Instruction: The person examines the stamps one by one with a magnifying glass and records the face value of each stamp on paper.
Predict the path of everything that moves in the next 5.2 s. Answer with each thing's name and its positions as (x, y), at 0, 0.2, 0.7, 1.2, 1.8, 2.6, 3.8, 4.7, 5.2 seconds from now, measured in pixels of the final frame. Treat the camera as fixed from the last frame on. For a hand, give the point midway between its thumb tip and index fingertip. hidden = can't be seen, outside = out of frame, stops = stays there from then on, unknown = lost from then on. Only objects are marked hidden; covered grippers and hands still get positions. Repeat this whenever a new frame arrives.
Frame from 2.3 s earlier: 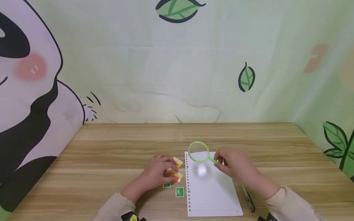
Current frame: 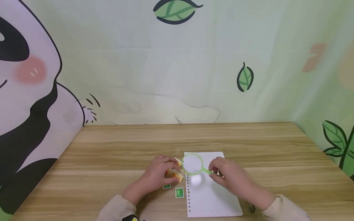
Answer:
green magnifying glass: (202, 169) (208, 164) (227, 157) (244, 159) (253, 164) (255, 167) stops
left hand: (177, 171) (180, 169) (185, 171) (186, 177) stops
right hand: (206, 169) (211, 165) (227, 160) (241, 163) (249, 166) (251, 169) (233, 165) (227, 169) (226, 169)

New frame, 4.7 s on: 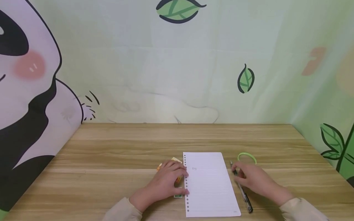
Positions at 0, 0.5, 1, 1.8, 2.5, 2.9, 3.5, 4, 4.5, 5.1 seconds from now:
black and clear pen: (241, 187) (242, 186) (243, 181) (231, 171) (228, 159) (238, 155) (236, 152) (228, 154) (224, 157) (222, 163)
right hand: (226, 170) (226, 170) (228, 165) (225, 159) (219, 156) (218, 153) (214, 150) (208, 152) (202, 155) (199, 159)

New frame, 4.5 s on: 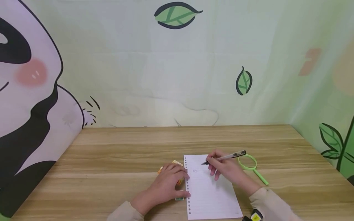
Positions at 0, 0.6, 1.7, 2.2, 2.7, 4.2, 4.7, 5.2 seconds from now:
black and clear pen: (224, 158) (223, 165) (224, 166) (225, 165) (225, 164) (228, 164) stops
right hand: (202, 157) (199, 161) (202, 163) (203, 164) (202, 164) (206, 163) stops

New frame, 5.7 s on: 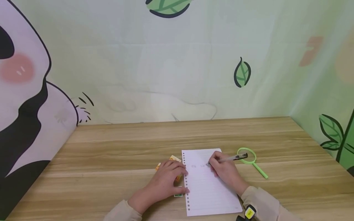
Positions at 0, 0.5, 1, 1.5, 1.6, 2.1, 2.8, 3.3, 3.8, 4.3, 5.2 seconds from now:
black and clear pen: (227, 160) (227, 159) (228, 159) (227, 159) (229, 159) (229, 157) (229, 159) (229, 158) (229, 158) (227, 156) (234, 154)
right hand: (206, 158) (206, 158) (207, 158) (206, 158) (206, 158) (208, 158) (207, 158) (207, 157) (207, 157) (204, 153) (210, 149)

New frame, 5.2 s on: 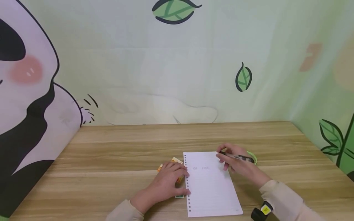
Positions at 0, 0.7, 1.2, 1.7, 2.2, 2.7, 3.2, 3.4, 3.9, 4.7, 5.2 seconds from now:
black and clear pen: (235, 157) (228, 165) (223, 169) (234, 168) (241, 170) (241, 178) (239, 183) stops
left hand: (186, 178) (186, 179) (186, 179) (186, 179) (186, 178) (184, 173) (174, 171) (170, 171) (165, 176) (164, 180) (164, 180)
right hand: (211, 151) (217, 152) (223, 151) (226, 147) (228, 146) (227, 157) (225, 160) (225, 161) (226, 158) (247, 161) (251, 169)

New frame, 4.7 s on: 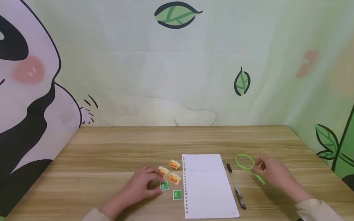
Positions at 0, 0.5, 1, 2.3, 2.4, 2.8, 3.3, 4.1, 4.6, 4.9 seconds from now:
green magnifying glass: (251, 169) (251, 169) (251, 168) (211, 155) (205, 157) (188, 173) (180, 185) (178, 190) (184, 182) (197, 174)
right hand: (245, 164) (248, 172) (249, 170) (213, 157) (209, 160) (195, 173) (187, 183) (185, 187) (191, 180) (202, 174)

